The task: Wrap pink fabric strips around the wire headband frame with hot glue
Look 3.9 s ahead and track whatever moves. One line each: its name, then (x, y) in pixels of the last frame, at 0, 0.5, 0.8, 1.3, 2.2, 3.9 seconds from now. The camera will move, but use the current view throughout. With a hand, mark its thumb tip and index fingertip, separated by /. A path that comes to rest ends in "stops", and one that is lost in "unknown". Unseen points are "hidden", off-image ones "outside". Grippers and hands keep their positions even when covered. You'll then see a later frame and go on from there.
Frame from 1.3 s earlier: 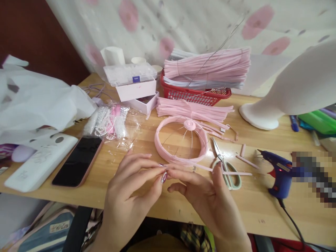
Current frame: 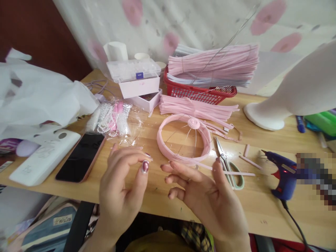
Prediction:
left hand: (142, 164)/(150, 164) (154, 166)/(166, 167) (152, 168)/(163, 169) (150, 166)/(161, 167) (128, 156)/(126, 136) (202, 194)/(211, 209)
right hand: (214, 158)/(175, 165) (214, 162)/(172, 171) (211, 159)/(171, 171) (200, 156)/(167, 169) (202, 155)/(169, 170) outside

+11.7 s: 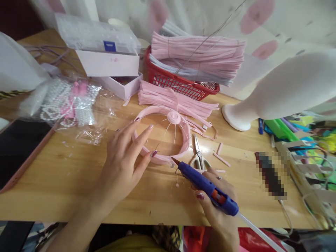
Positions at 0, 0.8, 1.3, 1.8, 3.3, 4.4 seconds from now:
blue hot glue gun: (207, 189) (208, 188) (207, 186) (223, 183) (222, 181) (242, 181)
left hand: (146, 150)/(155, 129) (140, 149)/(154, 128) stops
right hand: (196, 191)/(193, 189) (192, 188)/(195, 190) (193, 188)/(194, 187) (212, 181)/(209, 188) (208, 178)/(208, 188) (242, 175)/(222, 174)

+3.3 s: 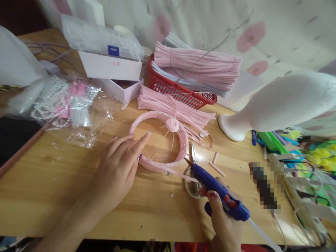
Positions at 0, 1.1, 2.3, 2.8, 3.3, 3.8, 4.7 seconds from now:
pink wrapped wire headband frame: (159, 141) (159, 141) (153, 148) (151, 146) (151, 146) (153, 145) (150, 164)
blue hot glue gun: (218, 192) (238, 192) (249, 186) stops
left hand: (135, 154)/(150, 135) (135, 153)/(150, 134) (123, 146)/(132, 144) (119, 147)/(133, 143) (120, 147)/(131, 142) (122, 142)/(130, 132) (155, 181)/(160, 154)
right hand: (204, 188)/(203, 199) (237, 186)/(217, 184) (180, 184)/(175, 186) (187, 167)/(181, 159) (188, 165)/(182, 154) (183, 164)/(177, 162) (187, 181)/(182, 174)

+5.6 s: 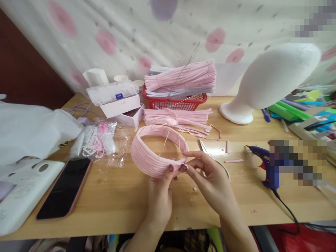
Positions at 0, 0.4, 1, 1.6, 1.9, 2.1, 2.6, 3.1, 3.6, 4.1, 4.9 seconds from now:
pink wrapped wire headband frame: (159, 151) (155, 150) (157, 151) (157, 150) (157, 151) (158, 152) (159, 152) (152, 151) stops
left hand: (173, 163)/(178, 163) (163, 159)/(162, 151) (167, 165)/(162, 159) (173, 166)/(170, 167) (172, 166)/(173, 161) (171, 167)/(173, 166) (173, 168)/(173, 163) (160, 164)/(159, 157) (161, 166)/(155, 154) (161, 165)/(160, 156) (165, 170)/(155, 157)
right hand: (184, 164)/(183, 156) (196, 169)/(194, 163) (188, 184)/(177, 175) (188, 179)/(181, 173) (187, 157)/(182, 158) (200, 153)/(197, 157) (198, 149)/(195, 157) (232, 146)/(230, 147) (222, 154)/(226, 137) (262, 142)/(229, 155) (228, 147)/(227, 151)

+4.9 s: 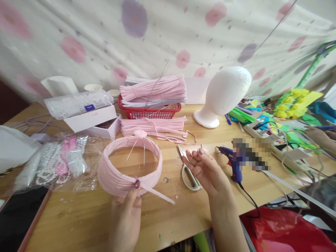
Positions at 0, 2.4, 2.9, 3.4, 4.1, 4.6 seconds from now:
blue hot glue gun: (234, 162) (234, 162) (234, 162) (242, 159) (191, 195) (189, 195)
right hand: (199, 152)/(200, 155) (213, 178)/(197, 154) (242, 179)/(253, 194) (229, 163)/(230, 163) (187, 210)/(187, 207) (187, 209)/(188, 208)

